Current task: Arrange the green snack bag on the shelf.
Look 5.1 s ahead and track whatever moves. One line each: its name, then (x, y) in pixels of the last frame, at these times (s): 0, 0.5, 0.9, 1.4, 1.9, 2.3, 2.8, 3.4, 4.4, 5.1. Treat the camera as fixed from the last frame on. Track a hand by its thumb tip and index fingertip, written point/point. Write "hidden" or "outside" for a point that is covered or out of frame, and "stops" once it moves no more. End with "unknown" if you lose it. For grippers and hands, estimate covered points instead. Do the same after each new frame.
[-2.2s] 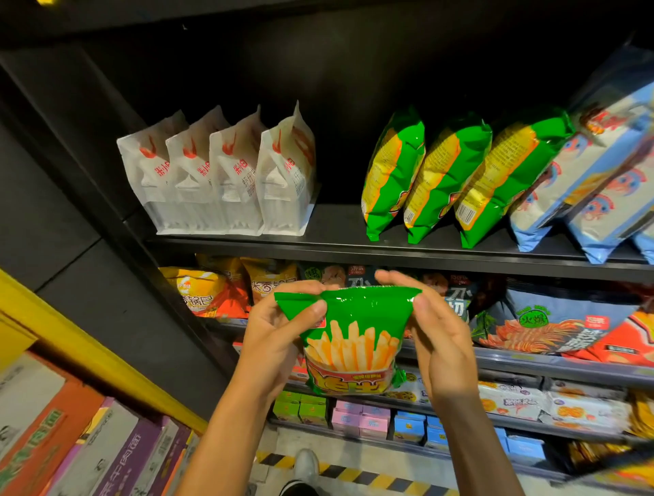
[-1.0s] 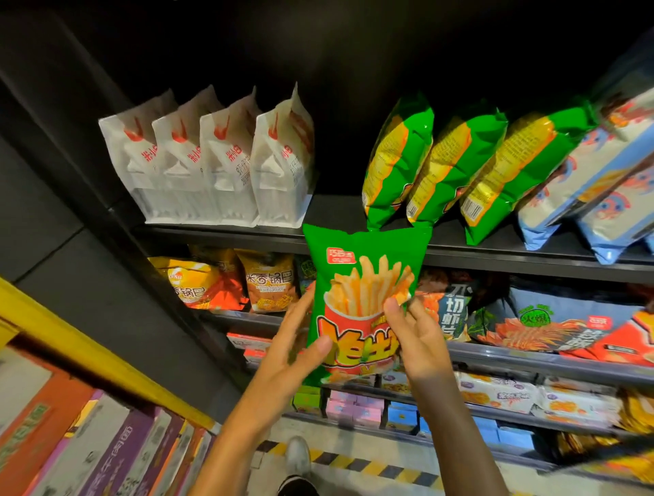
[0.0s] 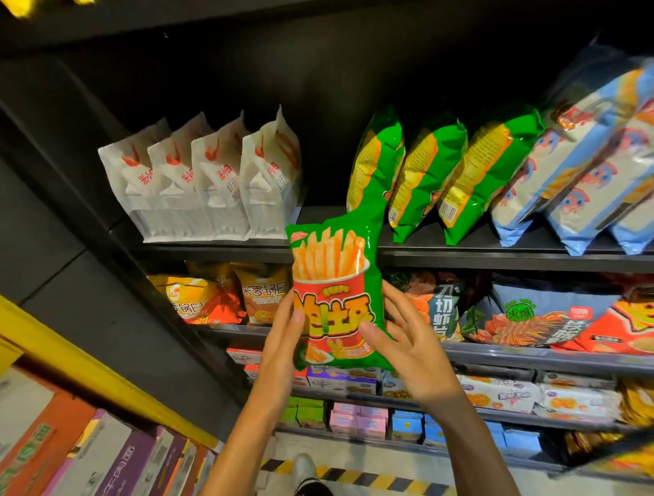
green snack bag: (335, 295) (319, 301) (334, 307) (332, 309) (339, 312) (337, 315) (309, 315) (276, 243) (332, 159) (330, 164)
left hand: (310, 308)/(304, 282) (295, 315)/(298, 279) (293, 323)/(305, 279) (304, 315)/(308, 281) (305, 306)/(316, 278) (280, 298)/(304, 295) (272, 335)/(293, 297) (268, 271)/(265, 247) (329, 209)/(308, 162) (332, 211)/(305, 163)
right hand: (359, 333)/(366, 287) (372, 324)/(373, 268) (349, 319)/(359, 277) (372, 299)/(359, 293) (376, 298)/(368, 288) (387, 282)/(360, 288) (342, 316)/(337, 282) (313, 286)/(317, 220) (347, 203)/(366, 154) (351, 209)/(370, 161)

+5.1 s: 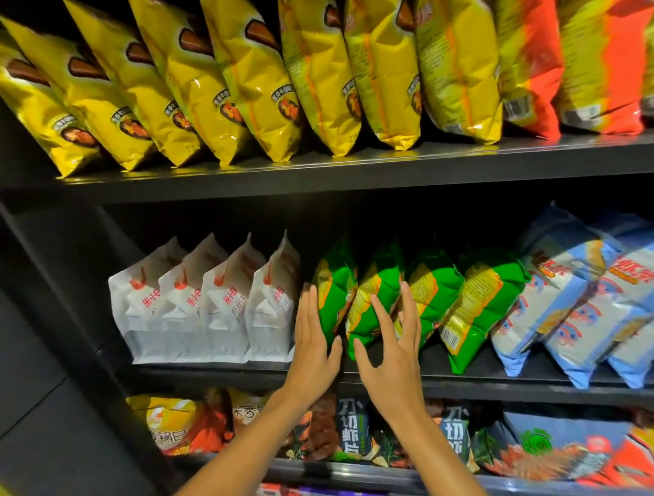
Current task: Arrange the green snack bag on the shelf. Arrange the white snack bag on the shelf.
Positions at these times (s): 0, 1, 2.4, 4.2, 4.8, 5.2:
white shrimp cracker bag: (274, 304) (227, 301) outside outside outside outside
left hand: (336, 335)/(311, 291) (224, 339)/(229, 306) outside/(142, 452) (152, 488)/(144, 479) (121, 466)/(167, 431) outside/(181, 464)
right hand: (357, 339)/(374, 296) (238, 313)/(280, 297) (222, 436)/(239, 385) (302, 462)/(278, 466) (298, 475)/(297, 445) (291, 480)/(283, 459)

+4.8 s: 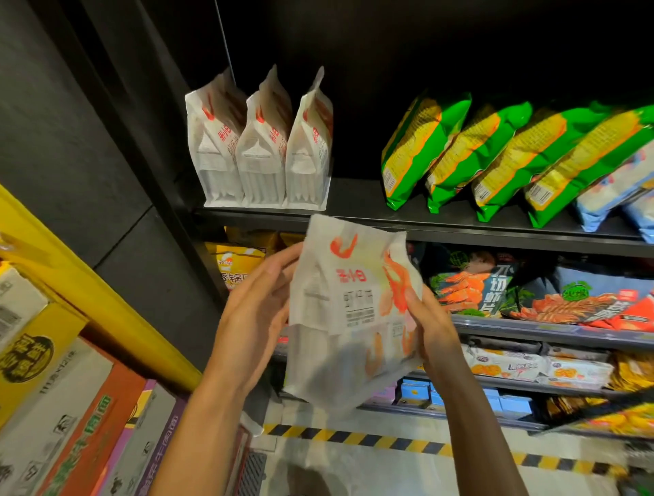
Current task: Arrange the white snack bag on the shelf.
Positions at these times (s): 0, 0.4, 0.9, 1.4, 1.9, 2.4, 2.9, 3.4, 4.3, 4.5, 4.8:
white shrimp cracker bag: (350, 312) (347, 313) (346, 315) (340, 290) (334, 281) (331, 282) (344, 275) (341, 325) (324, 218) (325, 166) (356, 131)
left hand: (279, 259)/(306, 239) (324, 296)/(332, 263) (322, 297)/(325, 254) (294, 282)/(290, 261) (288, 274)/(300, 271) (290, 274)/(285, 264) (296, 304)/(278, 252) (282, 295)/(299, 285) (298, 276)/(275, 232) (324, 231)/(276, 184) (355, 212)/(317, 147)
right hand: (402, 292)/(393, 274) (386, 300)/(376, 285) (390, 299)/(381, 282) (403, 278)/(394, 264) (378, 283)/(353, 262) (376, 282)/(358, 255) (398, 289)/(388, 270) (395, 291)/(381, 288) (401, 250)/(417, 202) (368, 223)/(399, 159) (337, 193)/(385, 115)

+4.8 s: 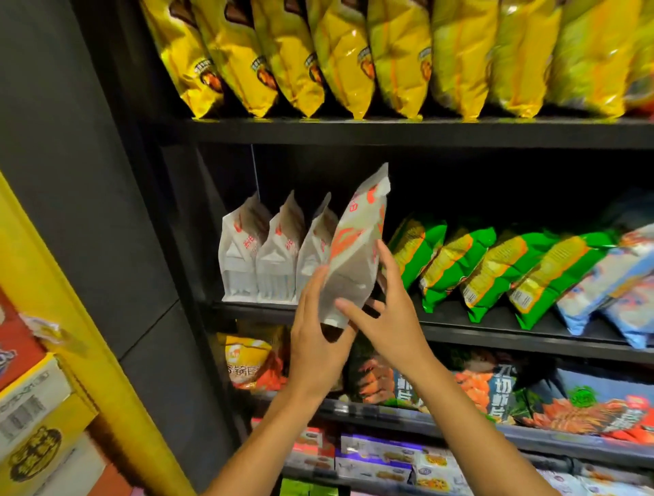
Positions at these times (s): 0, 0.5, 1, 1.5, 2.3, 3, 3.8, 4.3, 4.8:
white shrimp cracker bag: (355, 251) (357, 265) (355, 253) stops
white shrimp cracker bag: (317, 243) (317, 243) (312, 238) (312, 250) (224, 334) (213, 407) (208, 427) (198, 416) (198, 404)
left hand: (355, 315)/(324, 264) (353, 324)/(337, 273) (328, 282)/(324, 247) (326, 291)/(308, 258) (202, 331)/(175, 298) (207, 397)/(198, 348) (209, 408)/(207, 364) (175, 387)/(209, 373) (164, 418)/(214, 391)
right hand: (339, 301)/(377, 241) (352, 290)/(371, 252) (348, 277)/(372, 243) (357, 295)/(385, 254) (304, 298)/(307, 270) (310, 367)/(313, 341) (321, 389)/(330, 370) (315, 395)/(312, 382) (299, 411)/(292, 401)

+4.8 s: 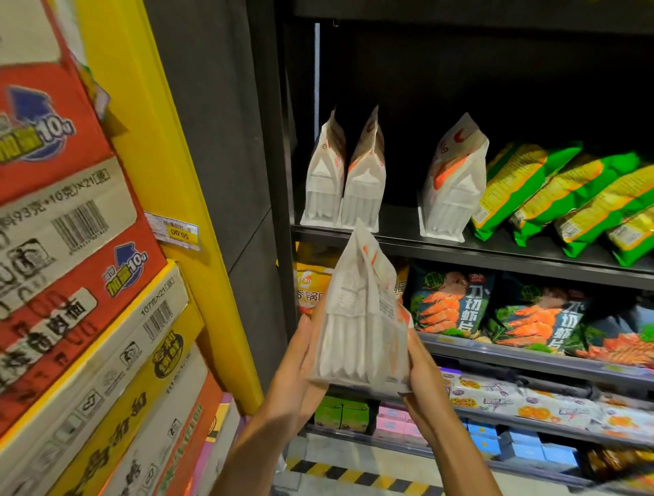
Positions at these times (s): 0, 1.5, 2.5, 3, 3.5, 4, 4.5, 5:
white shrimp cracker bag: (360, 312) (367, 314) (374, 204) (432, 150) (412, 198) (409, 178) stops
white shrimp cracker bag: (364, 174) (364, 174) (364, 174) (364, 174) (364, 174) (370, 162) (372, 174) (334, 223)
left hand: (316, 325)/(342, 305) (308, 324)/(317, 311) (377, 257)/(353, 213) (428, 221)/(405, 157) (396, 240)/(403, 206) (396, 189)/(390, 151) (376, 202)/(365, 157) (311, 223)/(289, 190)
right hand: (404, 330)/(389, 322) (414, 346)/(409, 326) (442, 215)/(470, 166) (416, 207)/(463, 129) (413, 216)/(441, 174) (413, 212)/(415, 161) (414, 207)/(416, 160) (405, 213)/(425, 170)

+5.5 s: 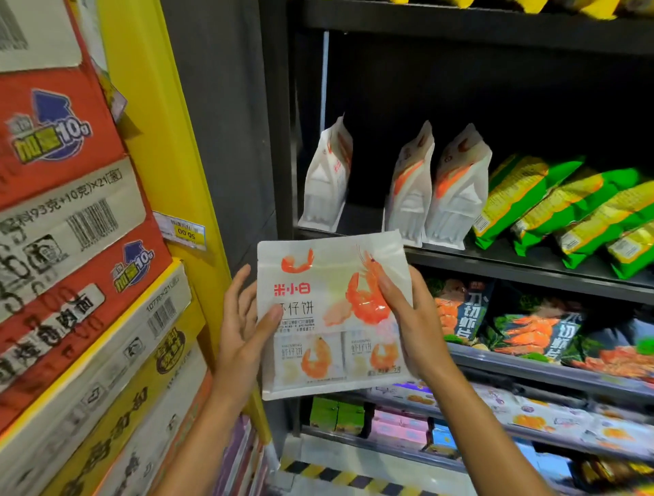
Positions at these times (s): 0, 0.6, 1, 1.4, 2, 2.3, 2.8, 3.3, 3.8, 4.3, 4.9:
white shrimp cracker bag: (334, 313) (349, 375) (363, 376) (405, 364) (490, 353) (488, 366) (526, 325) (507, 338) (509, 352) (471, 326) (479, 349)
left hand: (278, 307)/(252, 268) (310, 338)/(305, 330) (320, 337)/(323, 319) (375, 313)/(369, 302) (481, 299)/(471, 287) (492, 317)/(483, 310) (630, 292)/(575, 276) (649, 362)/(573, 292) (648, 416)/(547, 327) (439, 358)/(418, 338) (450, 386)/(436, 362)
right hand: (381, 279)/(381, 260) (401, 323)/(396, 316) (417, 334)/(418, 328) (472, 313)/(469, 309) (593, 302)/(582, 298) (588, 318)/(570, 299) (600, 333)/(564, 319) (552, 349)/(515, 339) (575, 372)/(544, 368) outside/(636, 371) (635, 399)/(600, 363)

